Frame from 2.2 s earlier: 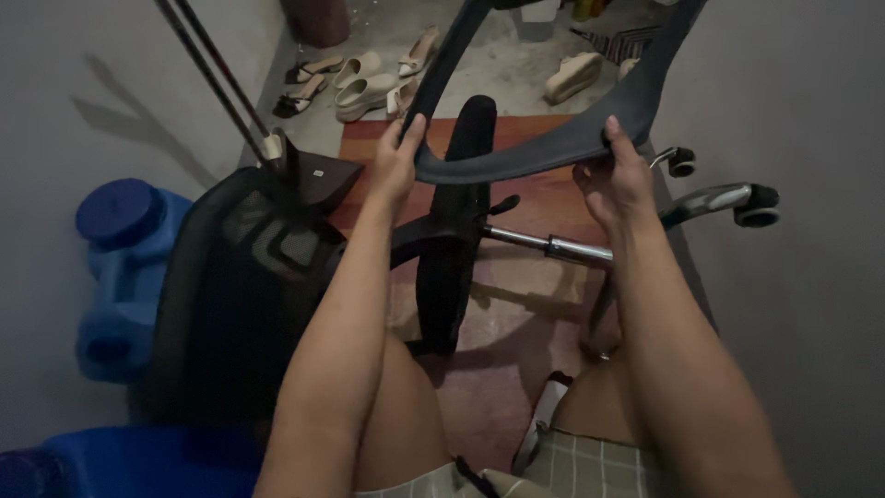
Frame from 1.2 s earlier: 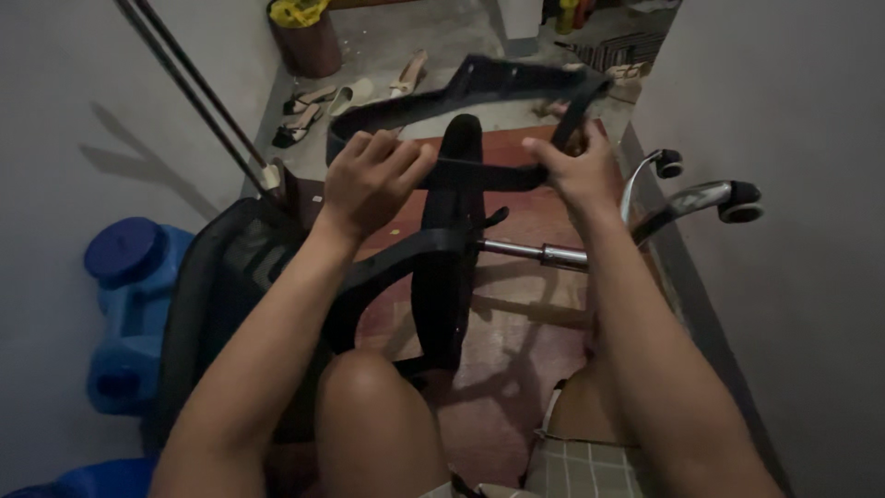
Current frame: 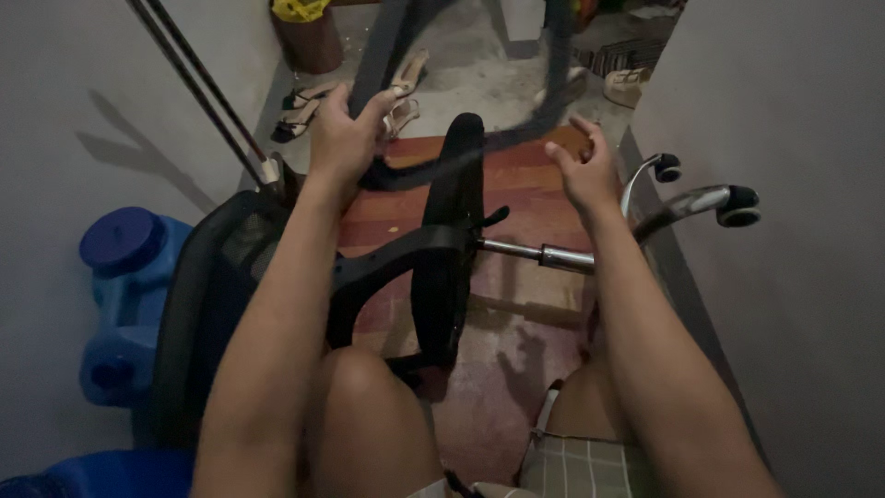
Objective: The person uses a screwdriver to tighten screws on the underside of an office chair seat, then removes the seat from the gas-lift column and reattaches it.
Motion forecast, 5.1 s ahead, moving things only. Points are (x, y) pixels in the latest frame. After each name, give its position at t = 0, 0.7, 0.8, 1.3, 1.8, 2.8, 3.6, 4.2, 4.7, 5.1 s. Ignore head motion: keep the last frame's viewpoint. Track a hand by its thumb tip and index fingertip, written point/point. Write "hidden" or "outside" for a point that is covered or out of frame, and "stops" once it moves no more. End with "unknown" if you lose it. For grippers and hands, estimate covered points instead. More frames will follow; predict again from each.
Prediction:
black plastic chair armrest: (463, 90) (455, 78) (457, 69) (515, 73) (515, 77) (459, 106) (466, 134) (460, 143) (474, 153) (478, 157)
small dark screw: hidden (594, 142) (599, 135) hidden hidden hidden hidden hidden hidden (527, 201)
left hand: (384, 99)/(376, 106) (414, 89)/(379, 67) (414, 88)/(379, 68) (400, 98)/(380, 73) (430, 26)/(419, 13) (447, 63)/(441, 52) (456, 194)/(444, 155) (442, 137)/(433, 88) (470, 149)/(448, 114) (468, 150)/(443, 114)
right hand: (548, 145)/(572, 116) (565, 138)/(565, 130) (571, 129)/(568, 125) (609, 50)/(599, 67) (554, 57)/(563, 76) (461, 153)/(481, 150) (484, 177)/(493, 168) (483, 186)/(493, 175) (485, 194)/(508, 168) (519, 203)/(524, 201)

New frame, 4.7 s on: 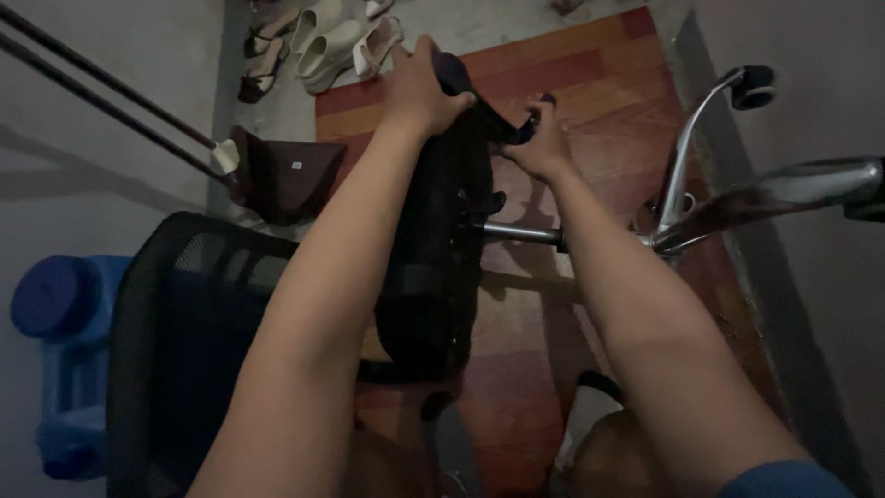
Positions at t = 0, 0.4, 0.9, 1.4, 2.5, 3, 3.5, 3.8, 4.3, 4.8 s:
black plastic chair armrest: (477, 97) (482, 111) (473, 114) (470, 101) (460, 95) (442, 118) (417, 137) (415, 140) (417, 140) (407, 131)
small dark screw: hidden (557, 144) (535, 160) hidden hidden hidden hidden hidden hidden hidden
left hand: (469, 99)/(430, 48) (467, 104)/(423, 51) (463, 100)/(421, 47) (450, 95)/(429, 43) (454, 68)/(442, 61) (459, 106)/(441, 79) (441, 105)/(422, 101) (447, 124)/(401, 103) (446, 125)/(408, 94) (451, 132)/(409, 85)
right hand: (499, 149)/(528, 106) (546, 150)/(552, 143) (510, 158)/(519, 168) (511, 147)/(518, 132) (482, 148)/(485, 132) (491, 165)/(478, 147) (472, 176)/(465, 155) (472, 169)/(467, 148) (475, 151)/(467, 155) (467, 153)/(471, 170)

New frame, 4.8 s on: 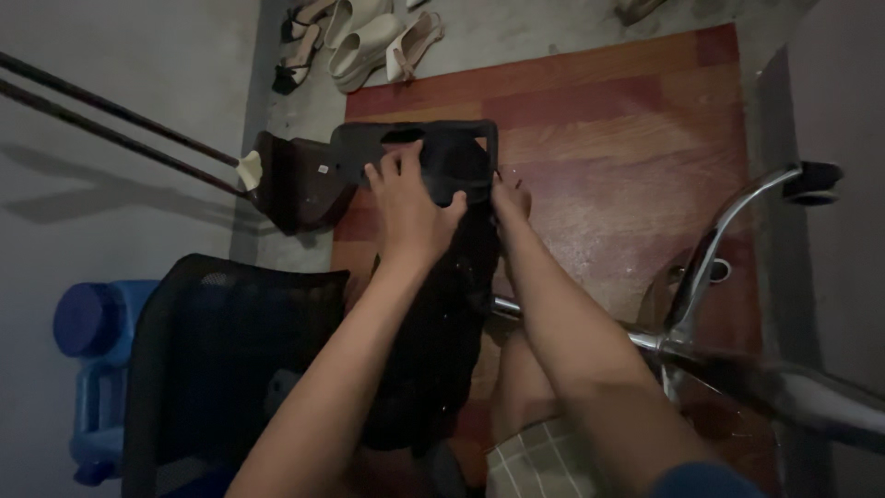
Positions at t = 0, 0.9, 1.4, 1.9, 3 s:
small dark screw: hidden (524, 195) (514, 189) (505, 181) hidden
right hand: (495, 174)/(499, 190) (500, 206)/(494, 206) (494, 181)/(499, 191) (490, 179)/(497, 189) (478, 192)/(480, 167)

